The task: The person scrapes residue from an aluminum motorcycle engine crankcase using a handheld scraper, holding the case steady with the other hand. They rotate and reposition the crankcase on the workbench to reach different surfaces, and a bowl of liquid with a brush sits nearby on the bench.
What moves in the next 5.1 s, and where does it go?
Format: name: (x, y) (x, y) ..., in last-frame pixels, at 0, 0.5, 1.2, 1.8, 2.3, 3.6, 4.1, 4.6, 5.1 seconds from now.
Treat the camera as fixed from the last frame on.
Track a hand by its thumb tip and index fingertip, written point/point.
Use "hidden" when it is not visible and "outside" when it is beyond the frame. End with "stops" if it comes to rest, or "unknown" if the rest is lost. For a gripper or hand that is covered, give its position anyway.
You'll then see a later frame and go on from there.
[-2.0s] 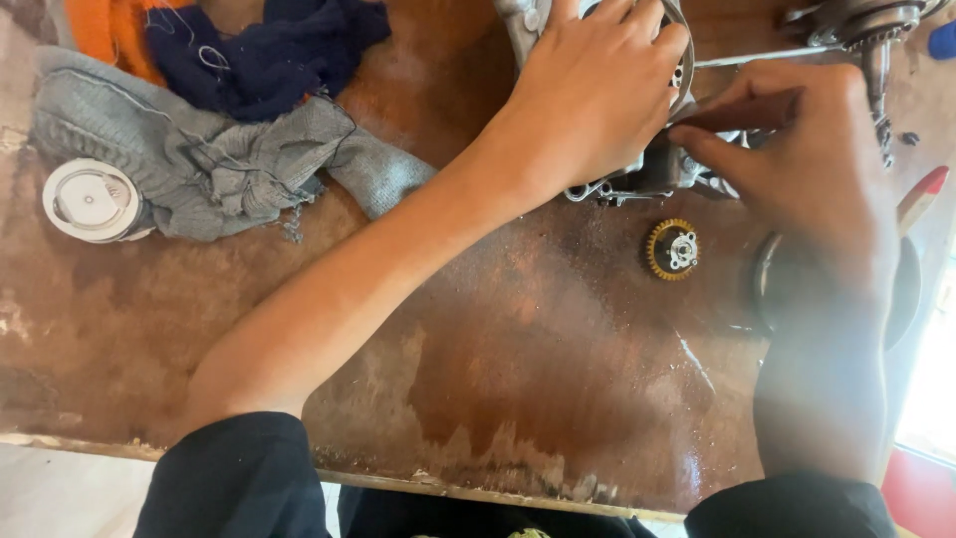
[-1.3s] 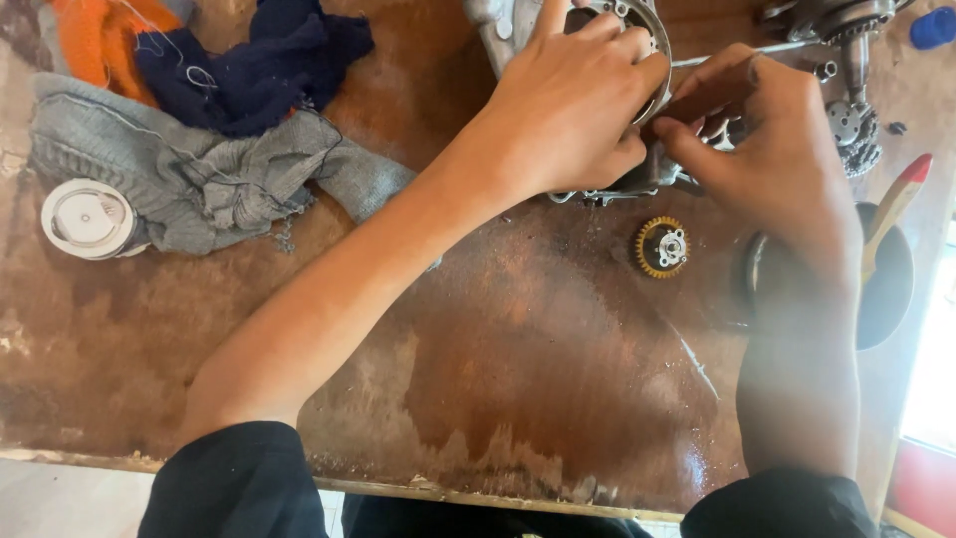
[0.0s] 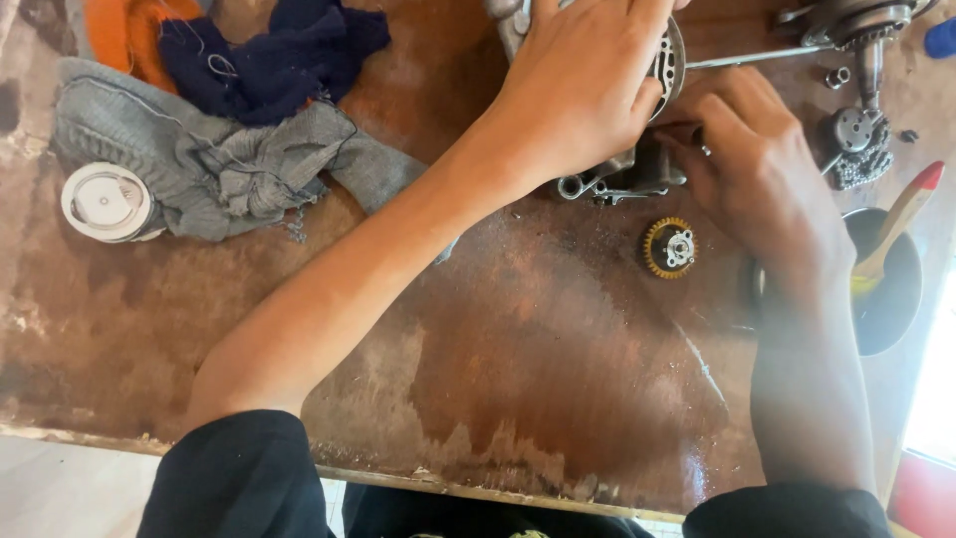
brown rolled sandpaper scraper: (681, 134) (704, 131) (664, 167) (663, 161) (664, 182) (699, 204) (672, 201) (759, 127) (689, 144)
right hand: (689, 134)/(697, 116) (704, 122)/(697, 96) (661, 199)/(651, 154) (659, 184)/(663, 127) (651, 195)/(645, 163) (670, 208)/(657, 167) (668, 197)/(651, 159) (735, 149)/(731, 125) (674, 158)/(677, 128)

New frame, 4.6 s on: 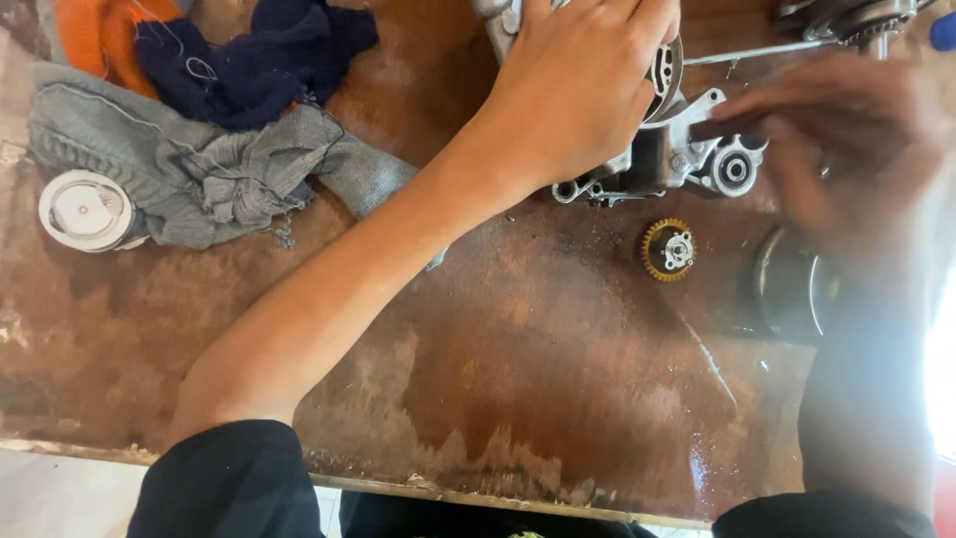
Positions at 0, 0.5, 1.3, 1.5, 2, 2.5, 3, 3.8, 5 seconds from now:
brown rolled sandpaper scraper: (762, 120) (691, 139) (706, 106) (677, 103) (649, 121) (660, 160) (661, 152) (615, 209) (637, 171)
left hand: (637, 68)/(665, 23) (637, 79)/(661, 36) (643, 116)/(676, 58) (652, 145)/(677, 85) (668, 145)/(655, 129) (663, 151)/(683, 134) (671, 153)/(687, 129) (646, 185)/(635, 174) (642, 187)/(651, 168)
right hand: (739, 143)/(733, 118) (676, 153)/(676, 123) (680, 137)/(707, 115) (675, 135)/(704, 119) (787, 90)/(746, 82) (722, 110)/(709, 90) (710, 108)/(697, 100) (696, 110)/(692, 101) (680, 113)/(672, 124)

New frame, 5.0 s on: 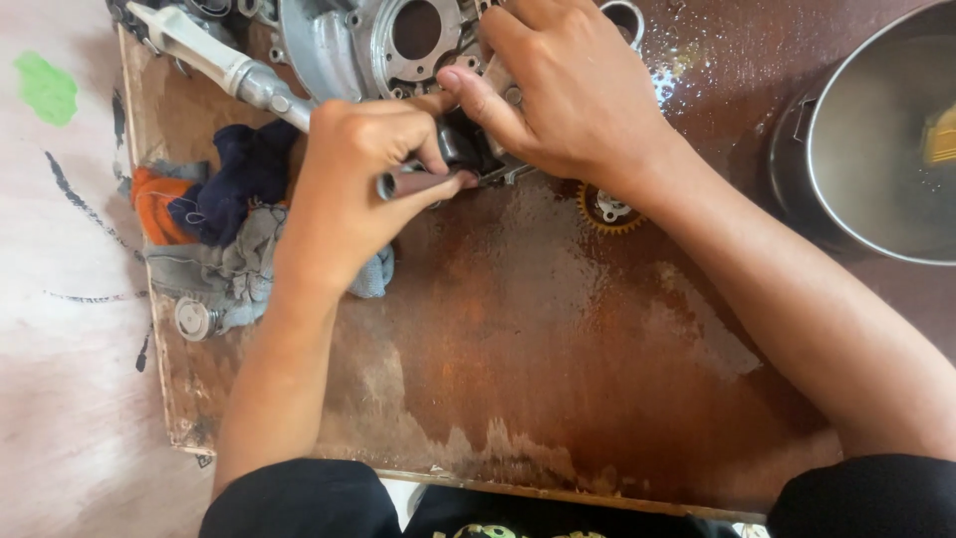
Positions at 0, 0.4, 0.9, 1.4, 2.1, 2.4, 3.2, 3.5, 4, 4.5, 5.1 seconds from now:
brown rolled sandpaper scraper: (418, 182) (453, 198) (428, 187) (379, 196) (455, 220) (451, 209) (437, 206) (439, 215) (452, 207) (461, 204) (461, 202)
left hand: (465, 178)/(427, 172) (460, 169)/(435, 170) (461, 177)/(418, 168) (449, 189)/(410, 161) (465, 189)/(460, 176) (459, 194)/(460, 176) (449, 196)/(442, 184) (449, 202)/(446, 192) (447, 191)/(449, 189) (453, 186)/(452, 178) (450, 184)/(454, 181)
right hand: (460, 76)/(516, 60) (461, 72)/(517, 56) (463, 73)/(516, 56) (464, 79)/(518, 56) (469, 80)/(526, 56) (468, 79)/(521, 49) (448, 86)/(501, 59) (451, 85)/(499, 51) (452, 82)/(496, 45) (454, 75)/(509, 46) (458, 72)/(508, 41)

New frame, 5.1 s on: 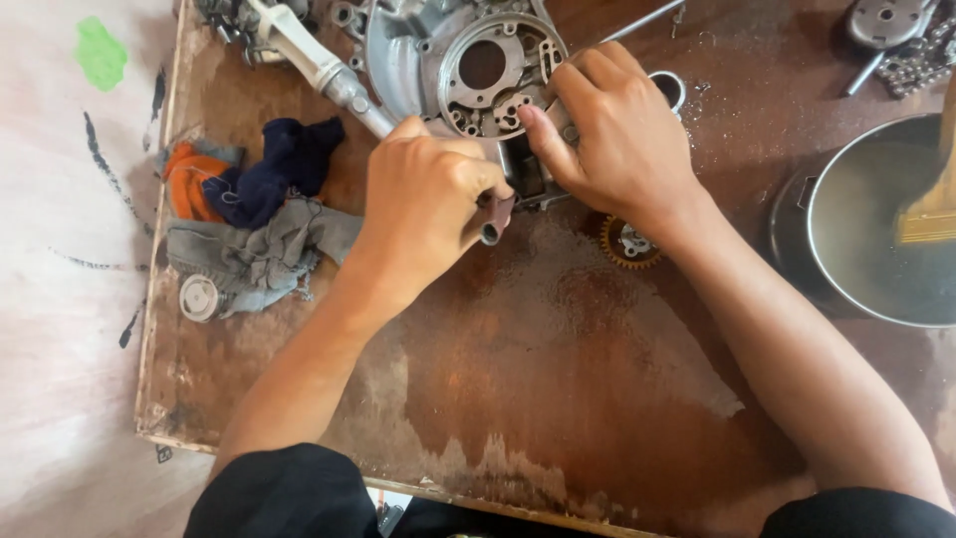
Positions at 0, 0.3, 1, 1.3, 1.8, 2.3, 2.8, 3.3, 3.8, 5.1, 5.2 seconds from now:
brown rolled sandpaper scraper: (496, 218) (491, 219) (498, 221) (505, 222) (374, 113) (484, 95) (495, 94) (489, 170) (515, 198) (537, 221) (534, 214)
left hand: (488, 201)/(496, 198) (491, 197)/(496, 197) (490, 203)/(497, 203) (496, 208)/(500, 210) (437, 107)/(424, 105) (512, 122)/(475, 92) (331, 188)/(305, 164) (406, 231)/(365, 202) (405, 230)/(359, 198) (502, 227)/(471, 155) (499, 223)/(470, 155)
right hand: (522, 109)/(564, 95) (521, 108)/(564, 97) (526, 115)/(568, 102) (522, 114)/(567, 102) (528, 116)/(567, 102) (514, 140)/(515, 104) (543, 103)/(514, 83) (507, 209)/(500, 178) (523, 237)/(511, 181) (561, 240)/(533, 176) (568, 257)/(533, 186)

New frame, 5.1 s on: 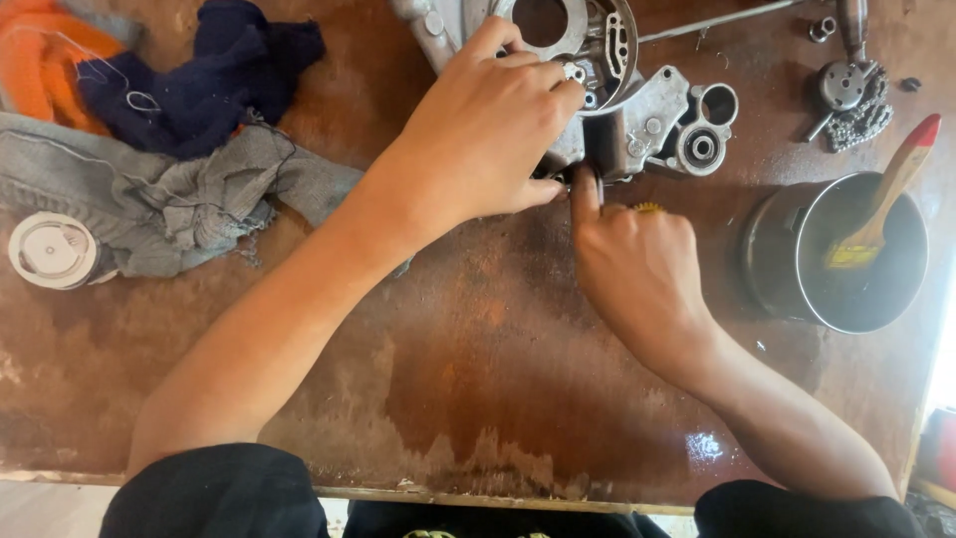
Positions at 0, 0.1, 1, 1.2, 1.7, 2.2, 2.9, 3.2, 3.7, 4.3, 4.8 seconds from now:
brown rolled sandpaper scraper: (595, 191) (590, 184) (583, 172) (588, 182) (627, 134) (647, 104) (697, 62) (682, 66) (638, 114) (689, 99) (697, 86)
right hand: (619, 215)/(604, 146) (618, 232)/(599, 156) (596, 216)/(591, 167) (620, 232)/(608, 170) (668, 180)/(656, 98) (677, 154)/(665, 70) (696, 149)/(680, 69) (685, 152)/(673, 75) (666, 184)/(653, 102) (689, 178)/(695, 94) (716, 143)/(709, 91)

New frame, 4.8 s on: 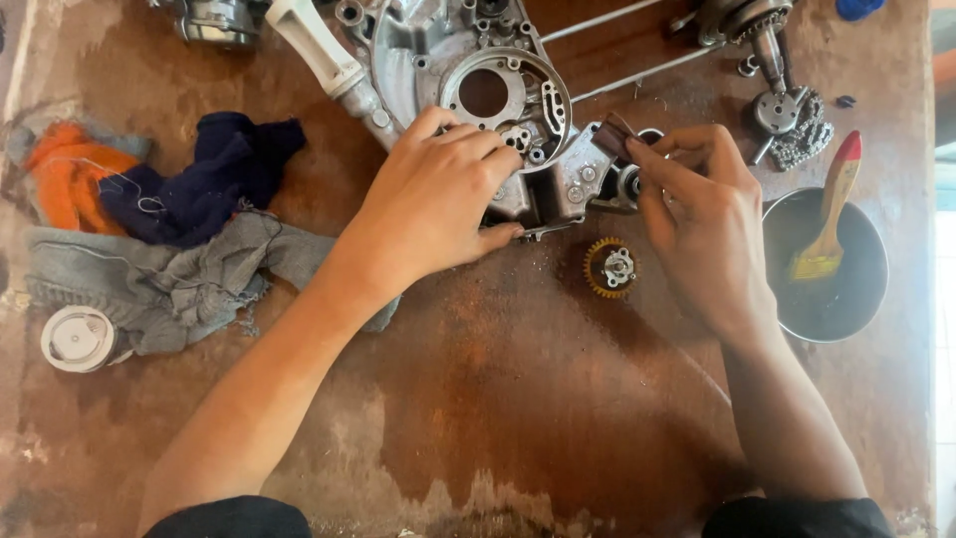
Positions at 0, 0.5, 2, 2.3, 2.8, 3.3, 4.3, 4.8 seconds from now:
brown rolled sandpaper scraper: (620, 143) (607, 151) (567, 175) (585, 158) (597, 152) (573, 204) (612, 213) (590, 194)
right hand: (647, 188)/(630, 146) (625, 189)/(616, 151) (607, 203)/(579, 140) (621, 199)/(597, 136) (615, 220)/(603, 154) (598, 253)/(588, 182) (606, 205)/(600, 179) (601, 210)/(586, 173)

